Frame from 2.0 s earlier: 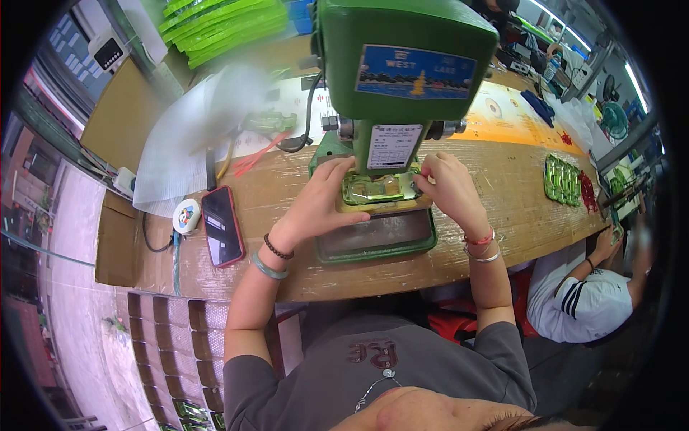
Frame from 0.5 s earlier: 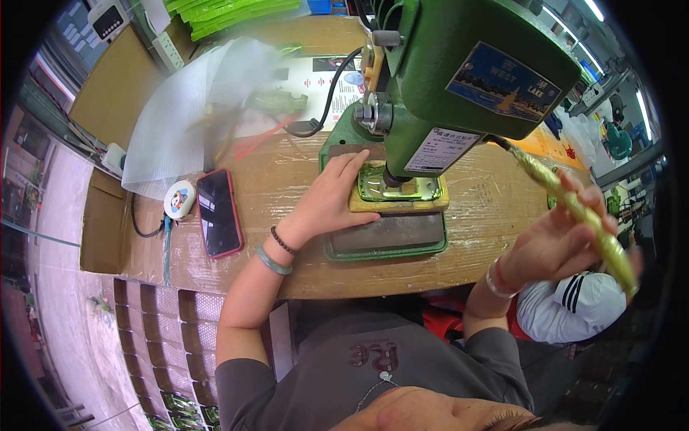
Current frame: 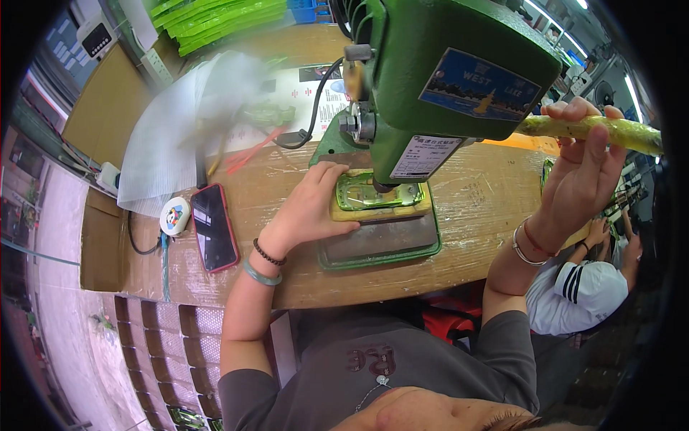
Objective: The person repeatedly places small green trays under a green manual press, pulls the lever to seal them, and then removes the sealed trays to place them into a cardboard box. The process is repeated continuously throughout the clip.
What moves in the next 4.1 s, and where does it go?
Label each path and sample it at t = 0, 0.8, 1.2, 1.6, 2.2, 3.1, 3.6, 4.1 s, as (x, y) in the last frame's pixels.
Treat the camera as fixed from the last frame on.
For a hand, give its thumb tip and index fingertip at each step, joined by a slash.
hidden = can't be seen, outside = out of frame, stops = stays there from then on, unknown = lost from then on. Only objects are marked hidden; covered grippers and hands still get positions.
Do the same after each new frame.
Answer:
yellow-wrapped press lever: (590, 130) (589, 143) (567, 209) hidden hidden hidden hidden hidden
shiny green tray shell: (379, 193) (378, 193) (378, 192) (376, 192) (396, 184) hidden hidden hidden
shiny green tray shell: hidden hidden hidden hidden hidden outside (181, 411) (257, 319)
left hand: (354, 223)/(348, 168) (352, 223)/(346, 167) (351, 224)/(345, 168) (349, 223)/(343, 167) (343, 221)/(338, 166) (205, 321)/(187, 313) (176, 395)/(181, 403) (253, 285)/(262, 286)
right hand: (605, 133)/(599, 102) (604, 151)/(604, 117) (571, 207)/(599, 190) (432, 96)/(427, 90) (434, 166)/(438, 167) (538, 188)/(533, 187) (499, 199)/(494, 192) (335, 318)/(317, 290)

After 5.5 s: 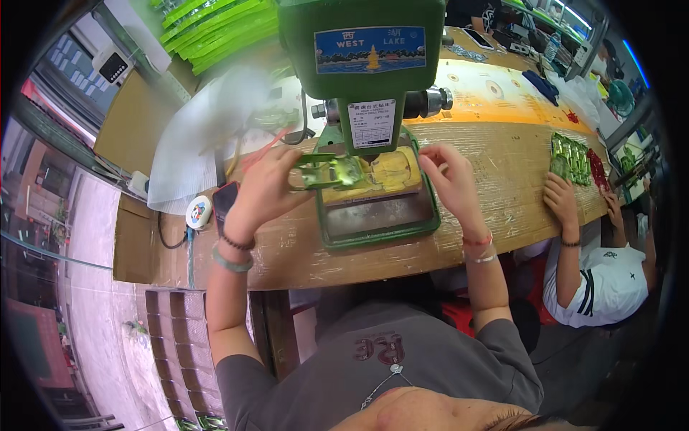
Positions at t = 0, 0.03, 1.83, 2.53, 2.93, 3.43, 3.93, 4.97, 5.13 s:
yellow-wrapped press lever: hidden hidden (545, 91) (542, 59) (541, 89) (529, 167) hidden hidden hidden
shiny green tray shell: (328, 171) (335, 171) hidden (372, 168) (374, 168) (375, 167) (375, 167) (526, 160) (547, 164)
right hand: (421, 160)/(419, 155) (419, 152)/(420, 148) (573, 98)/(571, 59) (534, 58)/(540, 29) (547, 92)/(558, 61) (534, 178)/(568, 158) (423, 35)/(421, 23) (544, 166)/(545, 164) (554, 169)/(558, 167)

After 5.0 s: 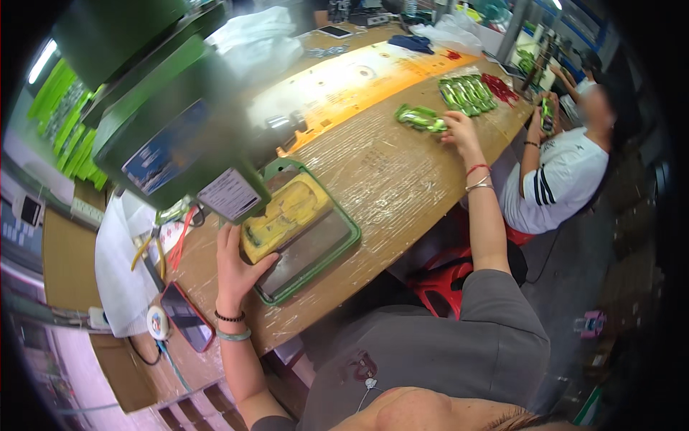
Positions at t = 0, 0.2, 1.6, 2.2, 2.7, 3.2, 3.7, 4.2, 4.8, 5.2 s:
yellow-wrapped press lever: hidden hidden hidden hidden hidden hidden hidden (372, 49) (396, 148) (373, 32)
shiny green tray shell: (421, 120) (443, 111) hidden hidden hidden hidden hidden hidden hidden hidden
shiny green tray shell: hidden hidden (243, 314) (289, 282) (263, 225) (284, 214) (284, 214) (286, 215) (287, 215) (281, 218)
left hand: (273, 259)/(240, 220) (269, 279)/(231, 237) (227, 315)/(231, 307) (286, 310)/(252, 278) (261, 243)/(234, 219) (285, 251)/(244, 214) (284, 253)/(243, 215) (286, 252)/(245, 213) (288, 253)/(246, 213) (281, 256)/(242, 218)
right hand: (440, 115)/(441, 112) (453, 112)/(456, 107) (278, 327)/(245, 311) (307, 258)/(286, 254) (304, 187)/(312, 182) (310, 178)/(320, 173) (255, 44)/(257, 38) (393, 33)/(366, 12) (431, 164)/(422, 123) (364, 34)/(357, 8)

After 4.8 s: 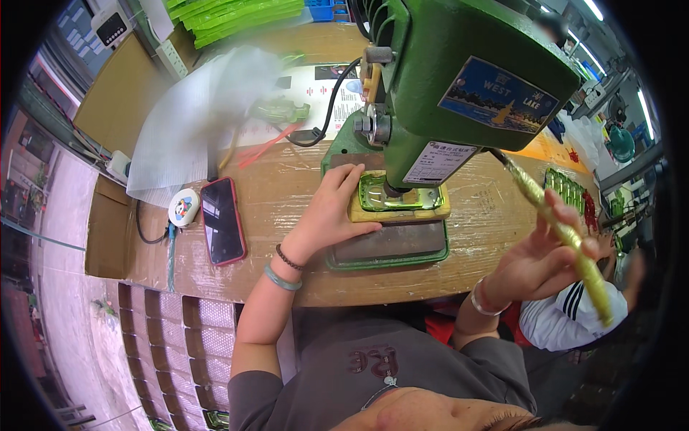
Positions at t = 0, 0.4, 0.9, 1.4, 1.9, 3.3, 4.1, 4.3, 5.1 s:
yellow-wrapped press lever: (560, 228) (602, 143) (598, 168) (592, 207) hidden hidden hidden hidden hidden
yellow holding jig block: (401, 209) (396, 207) (392, 208) (391, 209) (390, 208) (389, 196) stops
shiny green tray shell: hidden hidden hidden hidden hidden hidden (142, 353) (268, 287) (359, 238)
left hand: (375, 226)/(364, 165) (367, 225)/(358, 166) (362, 225)/(353, 165) (363, 224)/(353, 167) (360, 224)/(351, 165) (169, 312)/(157, 310) (140, 362)/(141, 351) (243, 294)/(259, 276) (343, 261)/(331, 215)
right hand: (573, 259)/(587, 229) (600, 141)/(602, 114) (600, 172)/(608, 144) (580, 205)/(603, 184) (444, 150)/(443, 153) (507, 218)/(504, 222) (394, 283)/(384, 269) (313, 320)/(290, 289) (401, 234)/(392, 214)

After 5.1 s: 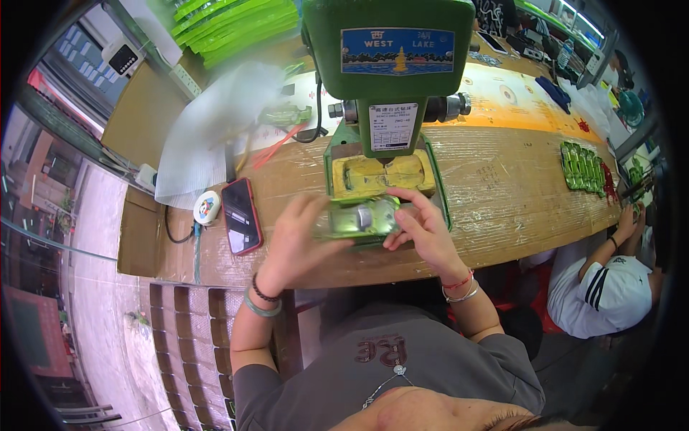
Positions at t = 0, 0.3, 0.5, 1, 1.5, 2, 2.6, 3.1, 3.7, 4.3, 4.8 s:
yellow-wrapped press lever: hidden hidden hidden hidden hidden (564, 72) (564, 150) (565, 84) (551, 168) hidden hidden
yellow holding jig block: (383, 176) (383, 176) (383, 176) (390, 190) (389, 190) (388, 191) (386, 191) (395, 188) stops
shiny green tray shell: (357, 219) (347, 172) (376, 174) (384, 177) (386, 177) (386, 178) (384, 178) (395, 175) (394, 175) (393, 174) (413, 166)
left hand: (345, 242)/(329, 199) (336, 193)/(319, 156) (366, 194)/(350, 156) (373, 201)/(354, 143) (368, 208)/(351, 151) (367, 208)/(351, 155) (365, 209)/(349, 155) (372, 210)/(359, 154) unknown
right hand: (397, 212)/(388, 195) (434, 165)/(434, 165) (408, 167)/(419, 165) (420, 168)/(430, 168) (439, 116)/(434, 118) (557, 65)/(546, 41) (551, 145)/(566, 119) (543, 78)/(551, 56) (544, 156)/(568, 131) (435, 73)/(433, 66) (442, 141)/(447, 142)

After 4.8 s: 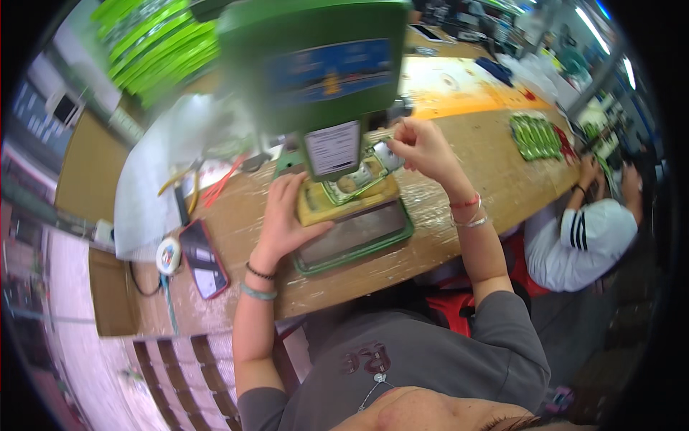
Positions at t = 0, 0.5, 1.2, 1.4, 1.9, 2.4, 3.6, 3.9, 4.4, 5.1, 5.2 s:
yellow-wrapped press lever: hidden hidden hidden hidden hidden hidden hidden hidden outside (501, 164) (511, 145)
shiny green tray shell: (363, 175) (496, 145) hidden hidden hidden hidden hidden hidden hidden hidden hidden
shiny green tray shell: hidden hidden outside outside (222, 349) (332, 251) (344, 187) stops
left hand: (324, 225)/(302, 177) (314, 224)/(290, 175) (202, 423)/(202, 429) outside (218, 333)/(219, 321) (338, 310)/(285, 255) (332, 219)/(308, 164) (333, 223)/(306, 171) stops
right hand: (387, 144)/(393, 143) (514, 156)/(517, 155) (388, 282)/(376, 278) (367, 283)/(353, 279) (312, 327)/(282, 304) (354, 239)/(340, 220) (383, 170)/(390, 167) (394, 122)/(394, 126) outside (521, 182)/(539, 148) (520, 145)/(540, 112)

